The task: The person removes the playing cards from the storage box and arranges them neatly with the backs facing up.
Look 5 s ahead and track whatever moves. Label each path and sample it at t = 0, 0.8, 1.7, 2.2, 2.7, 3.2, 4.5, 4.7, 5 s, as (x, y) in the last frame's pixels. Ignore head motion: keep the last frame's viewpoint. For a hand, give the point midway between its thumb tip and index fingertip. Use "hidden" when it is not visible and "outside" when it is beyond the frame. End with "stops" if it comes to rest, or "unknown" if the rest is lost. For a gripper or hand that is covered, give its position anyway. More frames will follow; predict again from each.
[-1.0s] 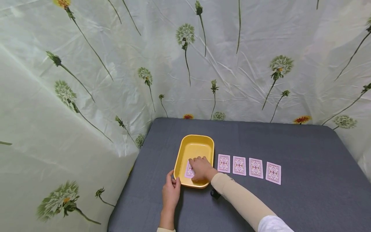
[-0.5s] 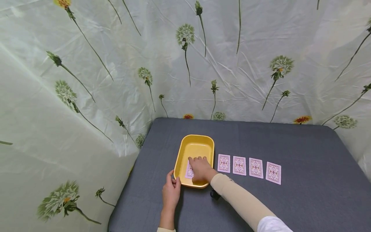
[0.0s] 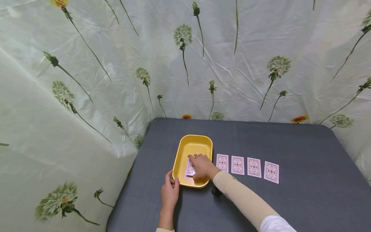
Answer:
pink-backed playing card: (191, 168) (199, 159) (226, 150) (241, 155) (262, 162) (280, 168) (292, 175) stops
right hand: (189, 168) (198, 163) (224, 153) (240, 157) (261, 164) (280, 172) (272, 164) (257, 159) (240, 155)

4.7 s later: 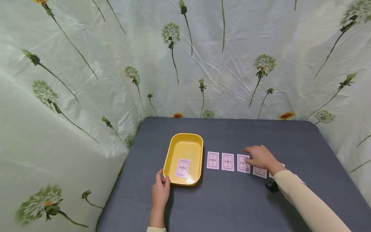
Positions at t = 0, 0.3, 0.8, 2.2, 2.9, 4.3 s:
pink-backed playing card: (183, 168) (183, 168) (183, 168) (179, 169) (179, 166) (261, 155)
right hand: (244, 156) (228, 153) (210, 152) (177, 170) (177, 167) (259, 154)

